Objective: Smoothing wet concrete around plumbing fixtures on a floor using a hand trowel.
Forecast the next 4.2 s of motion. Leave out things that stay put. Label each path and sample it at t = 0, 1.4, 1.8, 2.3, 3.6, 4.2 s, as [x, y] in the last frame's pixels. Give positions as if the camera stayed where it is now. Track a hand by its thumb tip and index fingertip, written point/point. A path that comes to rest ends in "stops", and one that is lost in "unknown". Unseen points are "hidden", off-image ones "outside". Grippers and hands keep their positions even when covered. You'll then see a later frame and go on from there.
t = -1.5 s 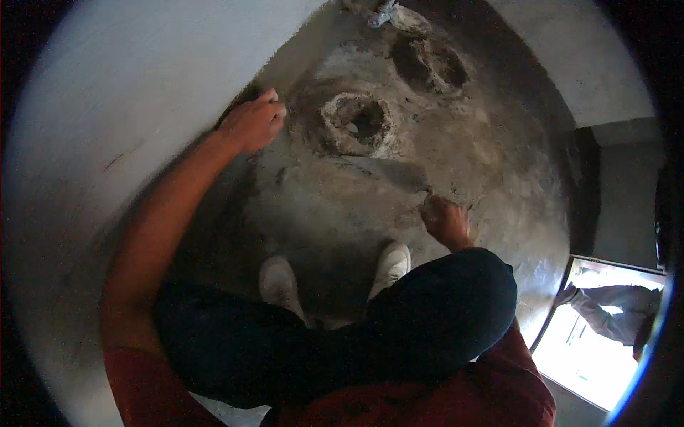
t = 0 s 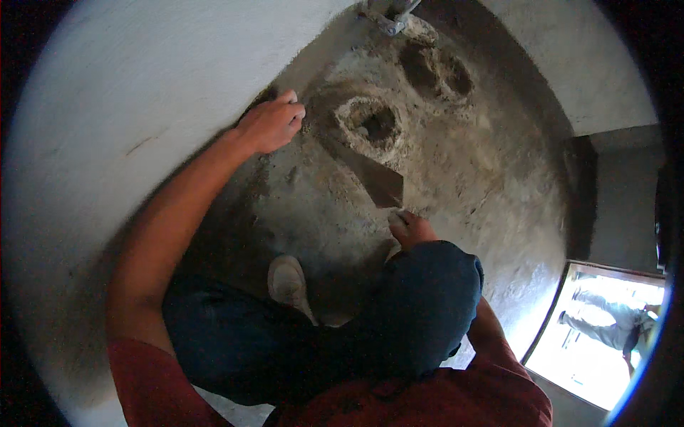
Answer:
pointed steel trowel with wooden handle: [382, 184] [336, 159] [361, 178] [357, 170] [399, 172] [390, 173]
left hand: [295, 119]/[295, 117] [304, 115]/[306, 112] [314, 111]/[316, 109] [300, 109]/[305, 104] [303, 119]/[303, 117] [304, 120]/[305, 118]
right hand: [391, 222]/[393, 217] [318, 191]/[337, 180] [342, 215]/[356, 205] [342, 206]/[362, 191] [424, 200]/[426, 184] [414, 203]/[415, 187]

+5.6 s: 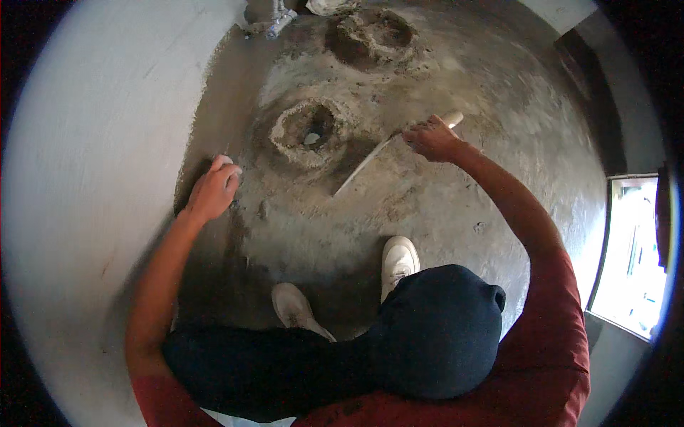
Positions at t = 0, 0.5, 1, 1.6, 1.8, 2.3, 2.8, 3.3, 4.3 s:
pointed steel trowel with wooden handle: [374, 154] [376, 116] [369, 185] [354, 183] [361, 186] [364, 164] [368, 174] [360, 189] [362, 117]
left hand: [235, 175]/[237, 171] [231, 180]/[235, 174] [235, 179]/[238, 174] [232, 179]/[238, 174] [226, 173]/[232, 168] [209, 191]/[219, 187] [207, 183]/[216, 178] [200, 183]/[210, 177] [215, 176]/[224, 177]
right hand: [415, 148]/[404, 134] [421, 120]/[410, 101] [390, 201]/[382, 211] [367, 208]/[371, 216] [380, 211]/[379, 219] [388, 179]/[388, 189] [381, 204]/[384, 209] [383, 212]/[384, 214] [392, 117]/[402, 126]

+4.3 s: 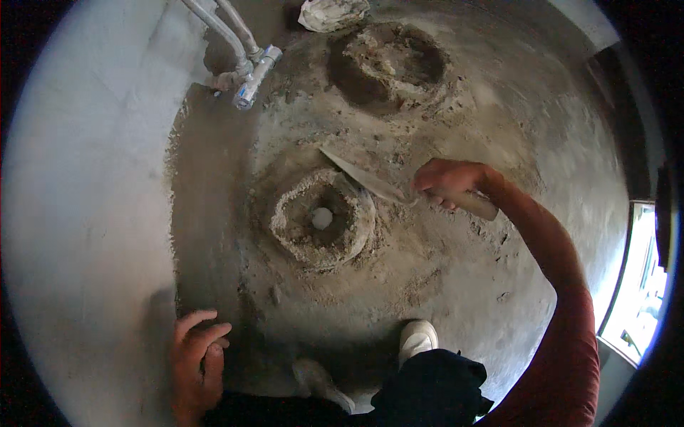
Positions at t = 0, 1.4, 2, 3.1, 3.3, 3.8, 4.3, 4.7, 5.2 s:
pointed steel trowel with wooden handle: [381, 188] [334, 155] [357, 138] [410, 223] [387, 226] [329, 291] [384, 240] [414, 244] [390, 248]
left hand: [215, 342]/[224, 327] [199, 355]/[210, 338] [203, 387]/[213, 368] [201, 412]/[213, 392] [203, 415]/[215, 395] [195, 419]/[206, 400] outside/[199, 417] outside outside
right hand: [418, 189]/[431, 198] [385, 166]/[368, 153] [409, 163]/[392, 140] [441, 245]/[438, 244] [422, 242]/[414, 247] [332, 318]/[324, 327] [389, 263]/[384, 280] [452, 300]/[454, 292] [426, 270]/[423, 259]

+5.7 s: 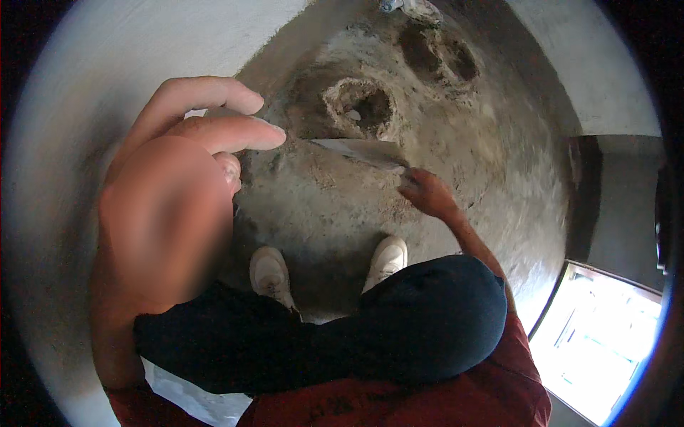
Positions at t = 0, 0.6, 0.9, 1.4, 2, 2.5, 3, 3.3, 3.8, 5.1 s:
pointed steel trowel with wooden handle: [378, 154] [394, 159] [410, 145] [380, 168] [355, 175] [359, 182] [344, 160] [353, 209] [336, 178] [429, 154]
left hand: [216, 157]/[256, 140] [232, 140]/[262, 129] [253, 116]/[277, 113] [251, 127]/[276, 120] [191, 184]/[240, 155] [133, 240]/[187, 188] [125, 217]/[184, 176] [121, 201]/[182, 161] [180, 159]/[228, 135] [346, 93]/[362, 93]
right hand: [403, 189]/[408, 174] [425, 178]/[427, 161] [449, 171]/[449, 155] [398, 205]/[403, 190] [362, 224]/[368, 208] [363, 224]/[366, 216] [347, 218]/[357, 201] [383, 235]/[390, 225] [363, 204]/[366, 198] [450, 174]/[456, 167]

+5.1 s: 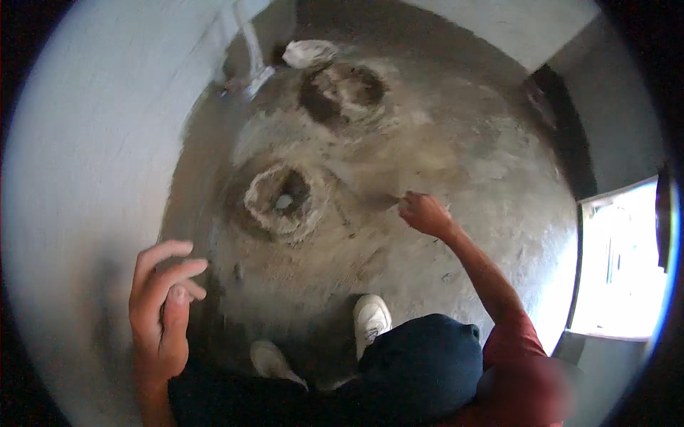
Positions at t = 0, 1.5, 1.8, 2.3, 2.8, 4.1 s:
pointed steel trowel with wooden handle: [374, 200] [245, 239] [269, 261] [355, 161] [366, 237] [426, 153]
left hand: [176, 281]/[197, 262] [123, 367]/[135, 341] [121, 375]/[136, 347] [154, 318]/[173, 294] [168, 272]/[186, 255] [165, 266]/[180, 250]
right hand: [402, 209]/[408, 198] [250, 269]/[265, 260] [295, 294]/[302, 276] [387, 171]/[386, 183] [368, 274]/[372, 270] [406, 199]/[416, 194]

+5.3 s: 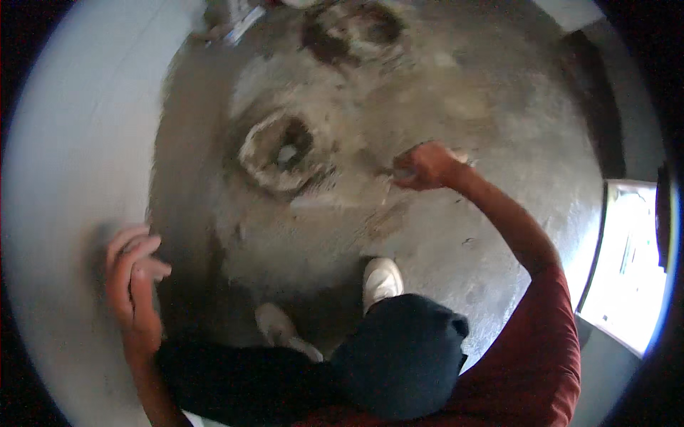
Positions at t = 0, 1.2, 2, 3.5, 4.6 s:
pointed steel trowel with wooden handle: [366, 181] [330, 84] [269, 95] [408, 68] [274, 97]
left hand: [134, 266]/[151, 241] [139, 272]/[152, 253] [124, 254]/[153, 240] [140, 283]/[157, 259] [103, 261]/[133, 255]
right hand: [396, 183]/[399, 167] [358, 86]/[359, 71] [295, 75]/[288, 62] [423, 117]/[432, 99] [313, 64]/[288, 66]

